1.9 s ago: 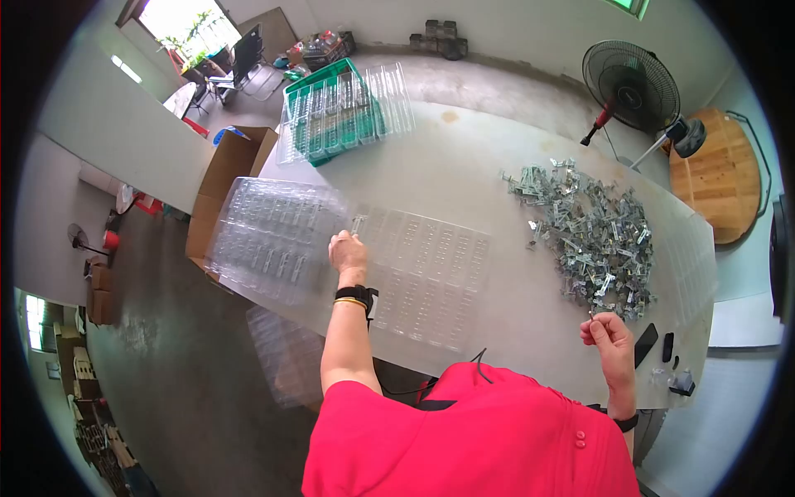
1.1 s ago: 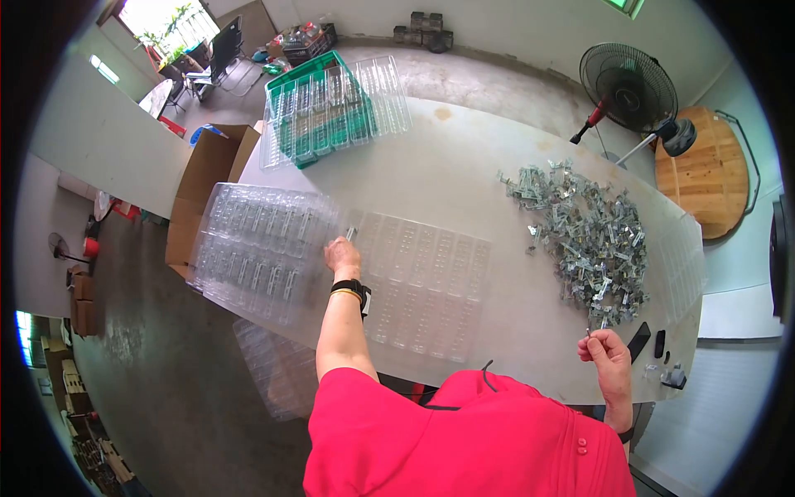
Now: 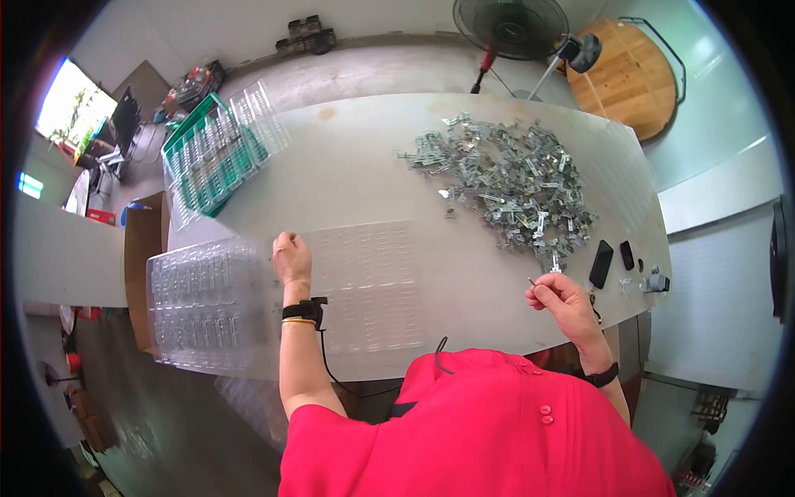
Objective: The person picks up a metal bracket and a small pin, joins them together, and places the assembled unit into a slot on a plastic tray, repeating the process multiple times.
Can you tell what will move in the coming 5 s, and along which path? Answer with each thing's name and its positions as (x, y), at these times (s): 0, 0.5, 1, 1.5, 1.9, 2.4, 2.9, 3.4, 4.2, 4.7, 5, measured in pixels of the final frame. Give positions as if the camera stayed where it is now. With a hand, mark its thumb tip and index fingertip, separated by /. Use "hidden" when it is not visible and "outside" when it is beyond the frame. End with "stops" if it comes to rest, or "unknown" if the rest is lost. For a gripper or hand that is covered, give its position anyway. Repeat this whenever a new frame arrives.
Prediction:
small metal pin: (532, 282) (554, 270) (573, 251) (568, 251) (566, 264) (575, 260) (578, 245) (563, 264) (543, 277) (549, 275) (558, 267)
silver metal bracket: hidden hidden (449, 195) (450, 222) (440, 224) (461, 227) (519, 254) (542, 292) (519, 279) (540, 281) (549, 280)
left hand: (295, 238)/(293, 237) (444, 212)/(439, 211) (455, 207)/(443, 200) (460, 232)/(447, 228) (451, 228)/(439, 230) (467, 236)/(459, 240) (523, 250)/(510, 243) (543, 289)/(547, 278) (519, 278)/(514, 295) (535, 286)/(527, 290) (547, 284)/(537, 285)
right hand: (539, 287)/(534, 288) (561, 276)/(557, 279) (581, 254)/(576, 258) (575, 255)/(571, 260) (573, 268)/(569, 272) (581, 264)/(577, 268) (583, 250)/(579, 251) (571, 257)/(565, 257) (553, 284)/(551, 286) (561, 285)/(554, 279) (566, 270)/(564, 266)

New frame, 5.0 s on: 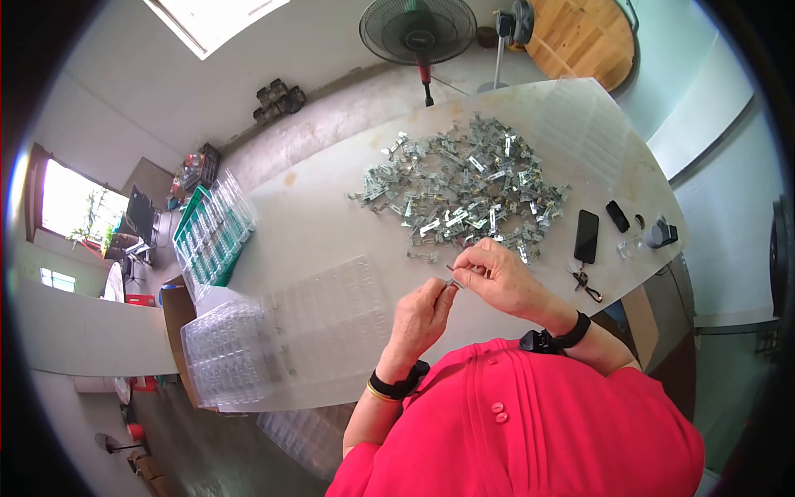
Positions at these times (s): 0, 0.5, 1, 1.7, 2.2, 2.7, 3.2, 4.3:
small metal pin: (451, 268) (470, 246) (471, 251) (439, 284) (425, 305) (452, 267) (466, 257) (450, 262)
silver metal bracket: (450, 283) (452, 257) (448, 268) (427, 294) (431, 322) (415, 294) (443, 251) (422, 276)
left hand: (451, 287)/(445, 290) (445, 253)/(460, 267) (445, 260)/(456, 274) (427, 298)/(427, 301) (425, 330)/(426, 326) (417, 289)/(428, 284) (433, 253)/(443, 235) (414, 277)/(426, 267)
right hand: (461, 269)/(462, 265) (481, 251)/(480, 253) (483, 254)/(486, 258) (453, 284)/(448, 288) (430, 306)/(431, 312) (456, 274)/(456, 279) (473, 261)/(475, 263) (464, 267)/(467, 263)

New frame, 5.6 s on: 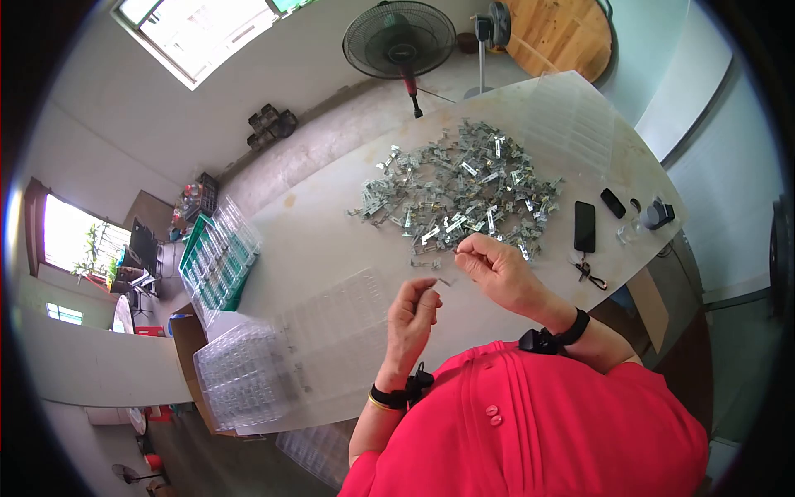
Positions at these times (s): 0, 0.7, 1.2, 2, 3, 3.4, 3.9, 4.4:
small metal pin: (455, 252) (466, 245) (456, 254) (442, 269) (445, 261) (458, 253) (457, 267) (442, 274)
silver metal bracket: (435, 283) (448, 249) (461, 267) (425, 289) (432, 260) (449, 254) (445, 258) (442, 284)
left hand: (433, 293)/(434, 282) (442, 263)/(443, 253) (452, 281)/(444, 263) (426, 293)/(417, 273) (434, 273)/(439, 263) (453, 272)/(441, 257) (448, 272)/(433, 256) (449, 294)/(447, 280)
right hand: (460, 262)/(461, 259) (477, 246)/(473, 247) (470, 252)/(461, 258) (448, 274)/(442, 274) (460, 263)/(457, 259) (469, 254)/(468, 251) (467, 271)/(470, 268) (452, 267)/(450, 268)

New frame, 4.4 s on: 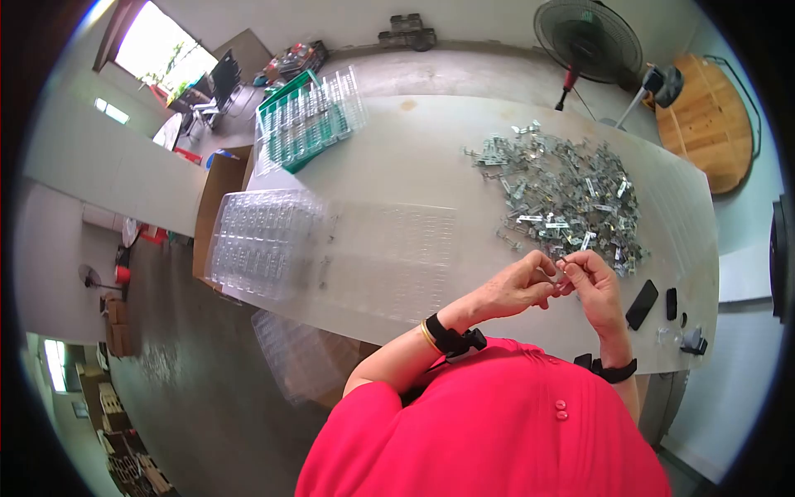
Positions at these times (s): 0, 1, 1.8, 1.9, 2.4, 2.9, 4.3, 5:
small metal pin: (554, 265) (521, 258) (511, 270) (513, 272) (548, 273) (594, 279) (556, 260) (561, 262)
silver metal bracket: (558, 276) (332, 253) (337, 268) (339, 275) stops
silver metal bracket: (509, 239) (509, 239) (509, 239) (509, 239) (509, 239) (507, 235) (532, 266) (536, 275)
left hand: (552, 287)/(553, 273) (338, 261)/(334, 263) (339, 278)/(335, 276) (339, 278)/(335, 276) (399, 240)/(398, 238) (511, 252)/(518, 244) (505, 256)/(522, 244) (527, 281)/(523, 281)
right hand: (569, 266)/(564, 265) (525, 266)/(523, 264) (516, 277)/(514, 274) (518, 277)/(516, 275) (555, 278)/(552, 280) (600, 284)/(597, 286) (562, 268)/(557, 268) (563, 268)/(560, 268)

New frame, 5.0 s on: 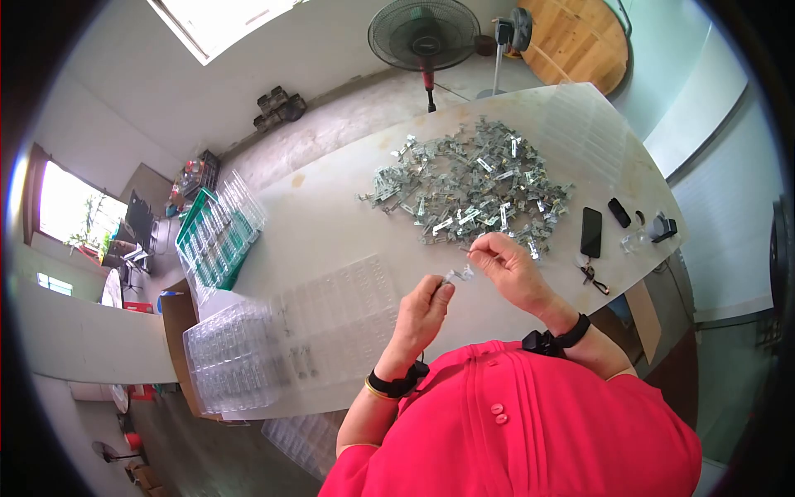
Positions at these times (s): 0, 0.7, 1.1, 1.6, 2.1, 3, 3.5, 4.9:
silver metal bracket: (456, 276) (458, 251) (468, 257) (462, 273) (446, 261) (461, 251) (479, 264) (447, 262)
left hand: (449, 287)/(447, 288) (454, 255)/(464, 268) (465, 263)/(467, 273) (466, 280)/(458, 285) (442, 268)/(454, 279) (455, 256)/(466, 268) (473, 270)/(471, 274) (438, 265)/(451, 268)
right hand: (473, 258)/(471, 259) (489, 247)/(489, 249) (488, 253)/(487, 247) (478, 267)/(479, 262) (485, 251)/(486, 251) (489, 245)/(484, 242) (490, 247)/(483, 254) (462, 295)/(462, 290)

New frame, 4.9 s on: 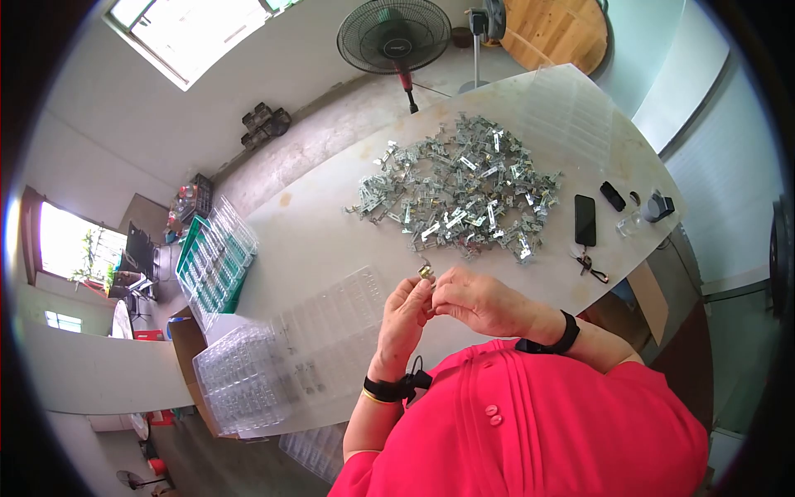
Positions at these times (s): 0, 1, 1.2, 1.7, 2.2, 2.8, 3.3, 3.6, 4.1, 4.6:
small metal pin: hidden (461, 249) (458, 253) (448, 275) (443, 274) (447, 271) (459, 261) (469, 258) hidden hidden
silver metal bracket: (427, 276) (448, 269) (446, 263) (441, 281) (452, 304) (430, 296) (464, 276) (469, 276) (467, 273) (468, 282)
left hand: (419, 280)/(434, 280) (448, 271)/(452, 262) (445, 272)/(445, 258) (441, 293)/(438, 271) (440, 306)/(439, 303) (425, 289)/(430, 290) (454, 288)/(454, 280) (469, 284)/(468, 275) (465, 285)/(463, 276) (459, 295)/(459, 289)
right hand: (443, 311)/(441, 306) (469, 253)/(469, 249) (470, 256)/(469, 248) (456, 281)/(456, 275) (451, 283)/(453, 279) (457, 277)/(458, 276) (476, 262)/(466, 264) (477, 261)/(473, 265) stops

